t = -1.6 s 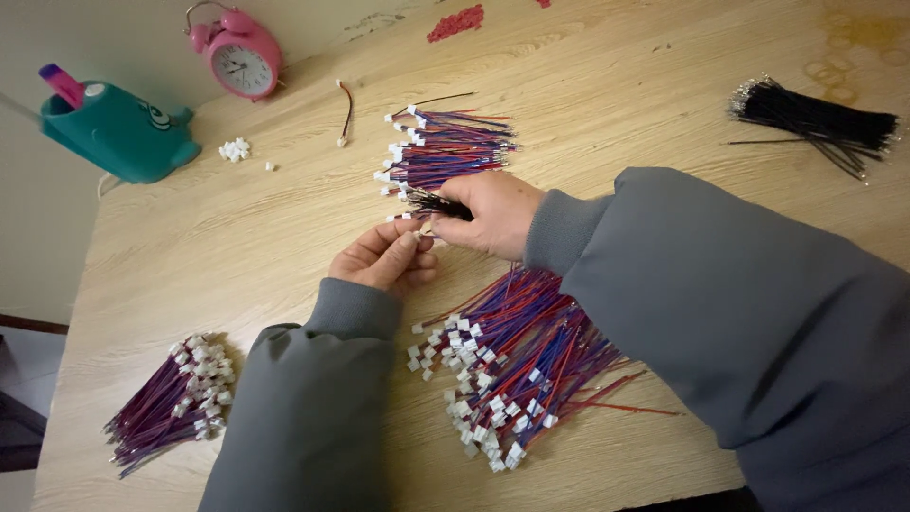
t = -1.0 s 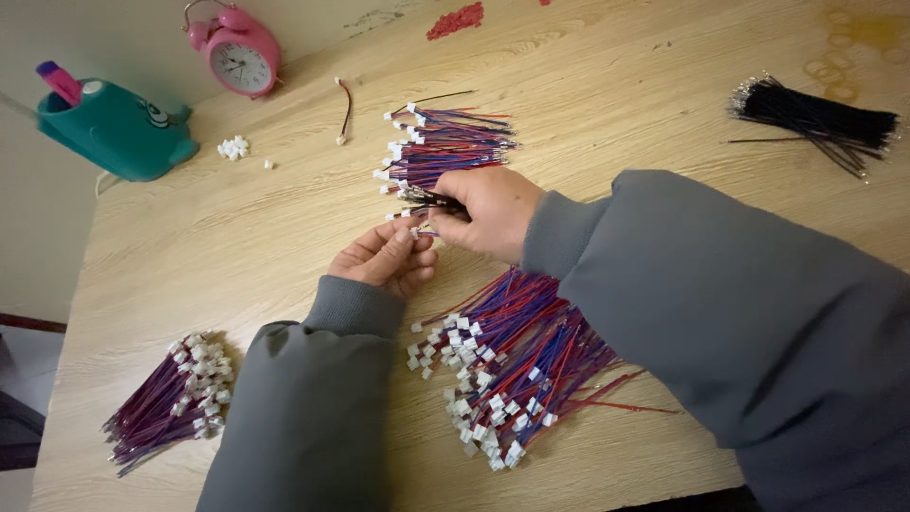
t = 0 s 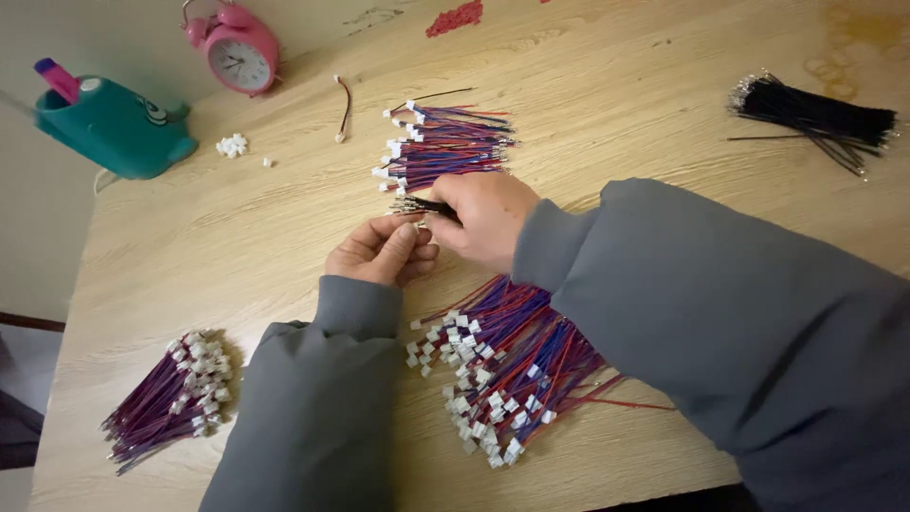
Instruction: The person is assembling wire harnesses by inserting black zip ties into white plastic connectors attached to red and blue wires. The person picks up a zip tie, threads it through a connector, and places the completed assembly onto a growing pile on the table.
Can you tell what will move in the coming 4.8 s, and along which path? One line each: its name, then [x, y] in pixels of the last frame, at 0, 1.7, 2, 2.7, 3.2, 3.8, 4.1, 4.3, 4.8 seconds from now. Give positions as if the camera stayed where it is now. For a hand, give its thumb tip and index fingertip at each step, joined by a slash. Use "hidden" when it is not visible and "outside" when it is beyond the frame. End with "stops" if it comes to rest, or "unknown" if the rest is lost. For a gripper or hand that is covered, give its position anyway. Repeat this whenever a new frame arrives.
bunch of black wires: [432, 208] [462, 192] [459, 194] [452, 267] [472, 170] [441, 221] [441, 229] [444, 220] [449, 216]
large pile of red and blue wires with connectors: [512, 356] [512, 356] [512, 356] [512, 356] [498, 309] [482, 318] stops
red and blue wire with white connector: [424, 226] [444, 220] [444, 220] [444, 220] hidden hidden hidden hidden hidden
right hand: [426, 226]/[437, 214] [461, 208]/[481, 209] [463, 213]/[472, 210] [452, 308]/[456, 275] [462, 185]/[494, 188] [436, 228]/[430, 225] [440, 241]/[439, 247] [438, 234]/[447, 239] [444, 229]/[446, 235]

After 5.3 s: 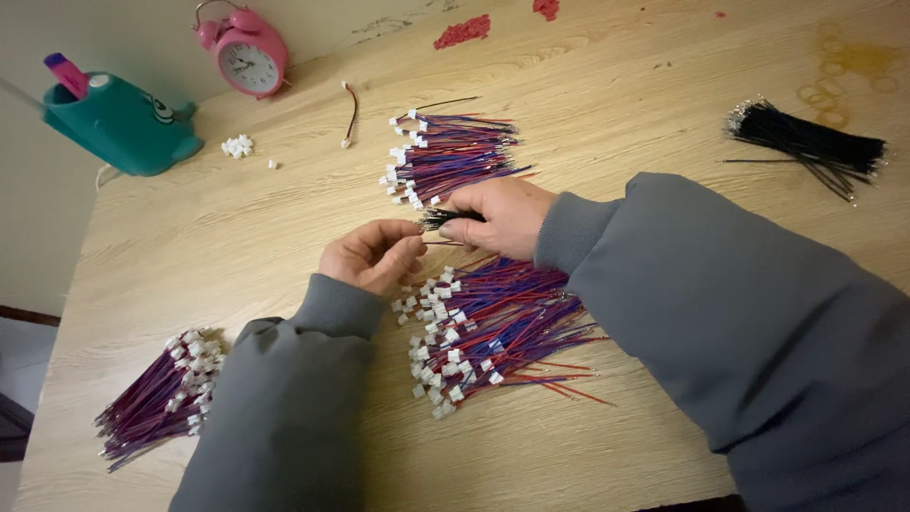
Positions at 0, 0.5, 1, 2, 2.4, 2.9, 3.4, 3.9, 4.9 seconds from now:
bunch of black wires: [456, 218] [453, 212] [450, 204] [446, 204] [443, 208] [435, 216] [450, 165] [439, 186] [458, 202]
red and blue wire with white connector: [438, 243] [433, 239] [426, 230] [424, 231] [424, 231] [422, 235] [426, 212] [399, 211] hidden
left hand: [421, 242]/[420, 232] [420, 237]/[421, 237] [406, 231]/[415, 219] [400, 225]/[413, 223] [402, 224]/[413, 223] [408, 226]/[418, 228] [405, 212]/[401, 203] [460, 251]/[460, 241] [436, 227]/[440, 216]
right hand: [445, 229]/[459, 231] [440, 233]/[446, 224] [435, 224]/[441, 216] [433, 223]/[442, 215] [433, 224]/[445, 217] [426, 231]/[438, 228] [438, 173]/[449, 184] [437, 201]/[443, 208] [453, 219]/[461, 222]

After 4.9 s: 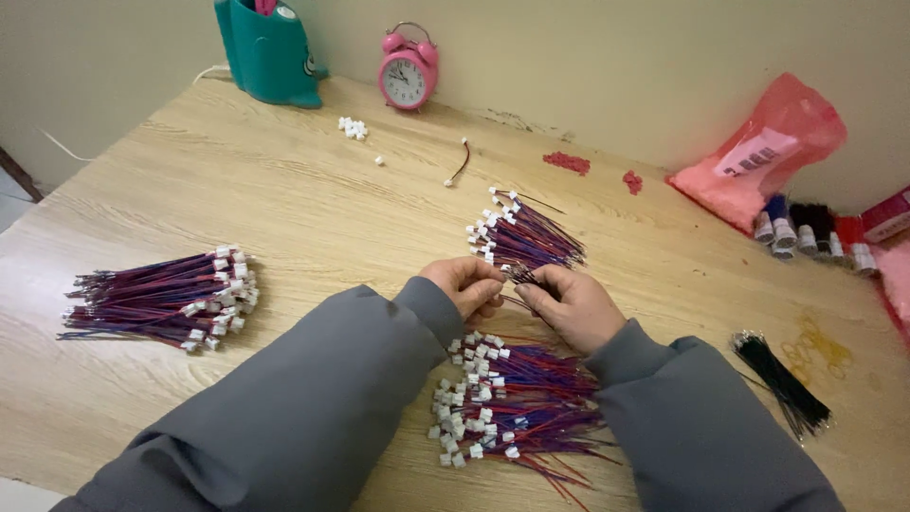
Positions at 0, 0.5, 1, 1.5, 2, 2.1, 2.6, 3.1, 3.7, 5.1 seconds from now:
red and blue wire with white connector: [515, 300] [510, 299] [506, 297] [502, 292] [500, 291] [500, 292] [501, 289] [492, 280] [489, 280] hidden
red and blue wire with white connector: hidden hidden hidden hidden hidden hidden hidden hidden [489, 319] [497, 287]
left hand: [495, 287]/[499, 280] [497, 285]/[498, 282] [492, 281]/[496, 281] [487, 277]/[493, 279] [488, 276]/[493, 278] [488, 278]/[493, 279] [491, 279]/[493, 277] [458, 301]/[468, 280] [461, 304]/[466, 298] [484, 287]/[487, 269]

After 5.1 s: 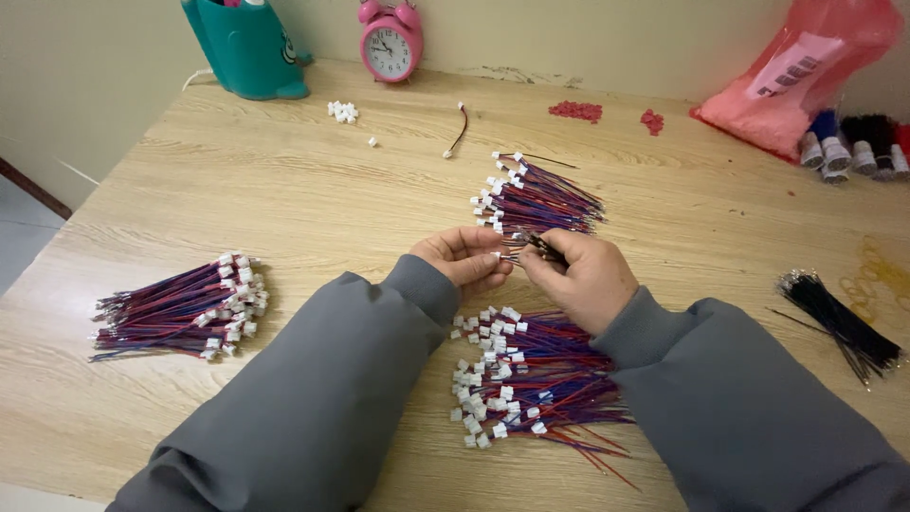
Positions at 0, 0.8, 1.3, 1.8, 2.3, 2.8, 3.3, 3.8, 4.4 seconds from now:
bunch of black wires: [546, 250] [540, 255] [542, 257] [540, 256] [534, 263] [564, 222] [536, 251] [591, 195] [553, 259]
red and blue wire with white connector: [509, 259] [508, 259] [510, 260] [507, 260] [505, 262] [514, 263] [527, 290] [542, 279] [527, 263]
left hand: [495, 260]/[497, 241] [495, 261]/[499, 241] [494, 262]/[496, 242] [494, 262]/[496, 242] [498, 266]/[500, 247] [490, 257]/[492, 239] [522, 320]/[528, 310] [523, 298]/[523, 298] [532, 313]/[534, 312]
right hand: [528, 261]/[529, 259] [526, 263]/[526, 263] [530, 264]/[529, 265] [528, 263]/[527, 265] [523, 270]/[524, 266] [544, 227]/[544, 242] [532, 257]/[536, 263] [574, 202]/[567, 219] [549, 273]/[560, 268]

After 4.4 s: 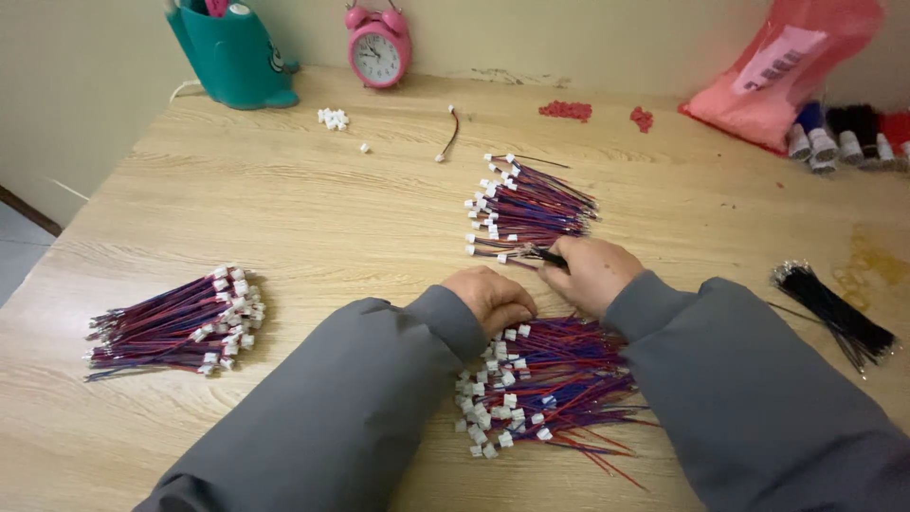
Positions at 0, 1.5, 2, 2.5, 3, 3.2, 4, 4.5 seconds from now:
bunch of black wires: [549, 257] [541, 247] [543, 243] [544, 245] [540, 247] [540, 246] [594, 201] [535, 287]
left hand: [530, 312]/[532, 312] [503, 257]/[505, 255] [500, 253]/[502, 250] [493, 252]/[498, 250] [488, 251]/[497, 250] [490, 250]/[499, 248] [481, 246]/[483, 218] [500, 272]/[516, 256]
right hand: [545, 272]/[556, 267] [521, 255]/[520, 254] [523, 255]/[524, 252] [521, 254]/[522, 250] [516, 259]/[521, 253] [518, 258]/[524, 255] [569, 217]/[563, 222] [520, 316]/[531, 301]

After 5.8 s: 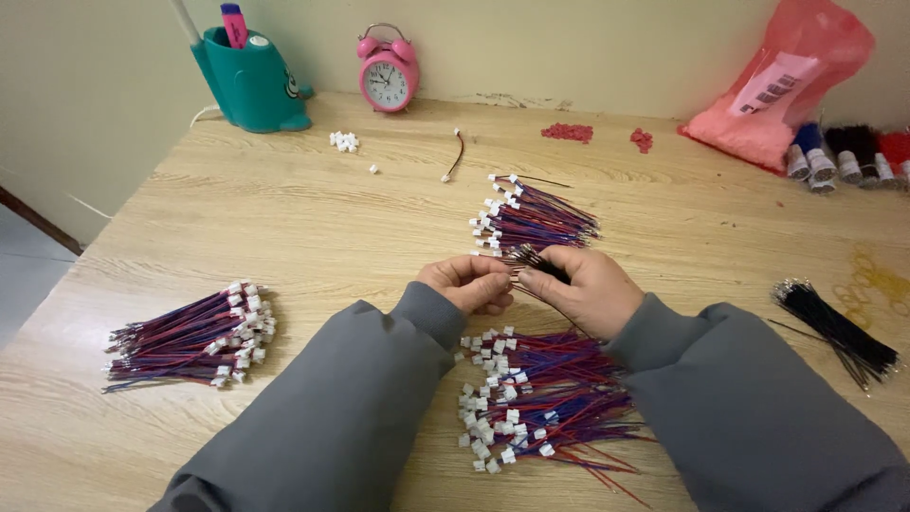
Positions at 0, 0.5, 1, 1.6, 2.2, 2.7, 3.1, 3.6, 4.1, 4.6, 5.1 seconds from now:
bunch of black wires: [542, 265] [547, 264] [541, 267] [552, 257] [537, 299] [541, 296] [548, 286] [534, 277] [545, 271] stops
red and blue wire with white connector: [523, 290] [514, 276] [512, 281] [507, 268] [507, 266] hidden hidden hidden hidden hidden hidden
red and blue wire with white connector: hidden hidden hidden hidden hidden [510, 309] [525, 302] stops
left hand: [506, 279]/[505, 273] [494, 274]/[499, 264] [498, 279]/[502, 271] [484, 265]/[483, 244] [496, 293]/[511, 274] [495, 289]/[512, 271] [506, 293]/[510, 283] [507, 292]/[506, 278] [498, 279]/[501, 277] stops
right hand: [523, 276]/[528, 277] [523, 278]/[527, 276] [518, 280]/[524, 280] [543, 265]/[545, 273] [524, 318]/[534, 313] [526, 317]/[537, 313] [533, 304]/[539, 301] [532, 282]/[529, 288] [524, 284]/[525, 280] [523, 281]/[525, 274] [525, 270]/[524, 276]

